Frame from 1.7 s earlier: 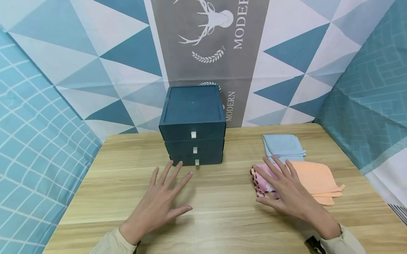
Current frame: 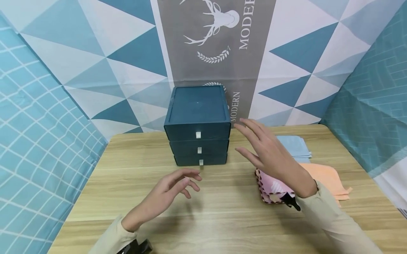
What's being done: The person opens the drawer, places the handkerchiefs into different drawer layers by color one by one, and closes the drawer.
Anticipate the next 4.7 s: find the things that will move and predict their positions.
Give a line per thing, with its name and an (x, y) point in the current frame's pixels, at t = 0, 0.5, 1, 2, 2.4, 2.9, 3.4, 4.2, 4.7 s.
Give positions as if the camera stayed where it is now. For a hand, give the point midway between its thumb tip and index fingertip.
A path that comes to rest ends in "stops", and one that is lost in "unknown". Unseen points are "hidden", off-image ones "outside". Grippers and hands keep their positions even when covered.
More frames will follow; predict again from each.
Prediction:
dark teal drawer with white tab: (198, 132) (198, 132) (198, 132) (198, 131) (198, 132) (198, 135) (198, 139) (198, 142) (198, 143)
left hand: (191, 176) (194, 158) (201, 142) (202, 142) (202, 143) (203, 148) (203, 154) (204, 160) (206, 162)
right hand: (233, 137) (228, 120) (221, 119) (223, 119) stops

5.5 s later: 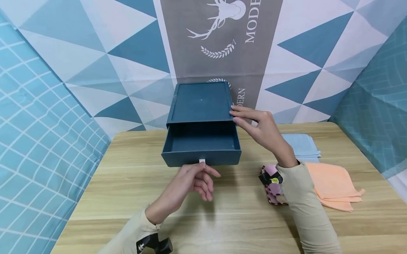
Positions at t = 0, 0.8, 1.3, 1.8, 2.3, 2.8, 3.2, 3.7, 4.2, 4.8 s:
dark teal drawer with white tab: (202, 145) (202, 152) stops
left hand: (209, 170) (210, 184) (202, 192) stops
right hand: (230, 117) (229, 116) (231, 116) (230, 116) (264, 122) (276, 146) (279, 161) (278, 167) (278, 173) (274, 163)

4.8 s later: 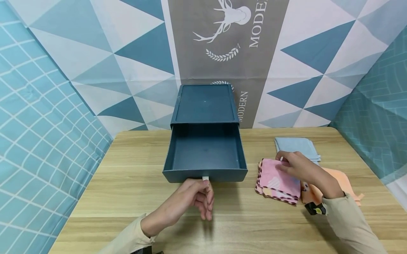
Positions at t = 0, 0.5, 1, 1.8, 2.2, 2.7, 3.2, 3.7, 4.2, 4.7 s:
pink handkerchief with checkered trim: (279, 181) (278, 183) (281, 180) (285, 165) (285, 155) (286, 148) (287, 142) (281, 132) (262, 122) (230, 123)
right hand: (274, 166) (274, 166) (278, 164) (286, 153) (289, 144) (292, 137) (295, 127) (296, 116) (276, 103) (243, 104)

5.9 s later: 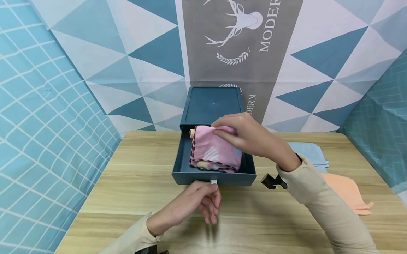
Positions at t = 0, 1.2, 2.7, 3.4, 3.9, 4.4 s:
dark teal drawer with white tab: (214, 174) (214, 175) (214, 175) (215, 175) (213, 171) (213, 166)
left hand: (215, 198) (215, 198) (215, 198) (220, 196) (218, 190) (218, 184)
right hand: (210, 133) (210, 138) (241, 122) stops

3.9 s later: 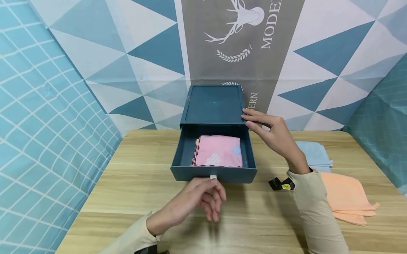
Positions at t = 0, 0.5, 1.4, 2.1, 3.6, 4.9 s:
dark teal drawer with white tab: (214, 171) (213, 166) (214, 151) (213, 142) (214, 131) (214, 132)
left hand: (218, 190) (218, 185) (218, 168) (219, 156) (220, 140) (216, 159)

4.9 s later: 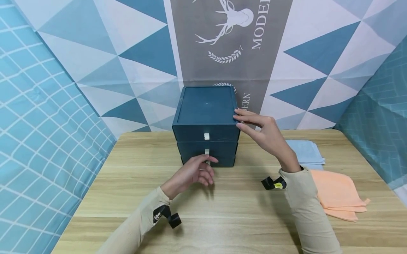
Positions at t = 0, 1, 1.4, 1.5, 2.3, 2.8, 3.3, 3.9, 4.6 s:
dark teal drawer with white tab: (207, 148) (207, 148) (207, 148) (207, 148) (207, 150) (207, 153) (207, 156) (207, 160) (207, 164)
left hand: (210, 160) (209, 158) (209, 159) (209, 159) (208, 162) (209, 167) (208, 172) (208, 182) (209, 190)

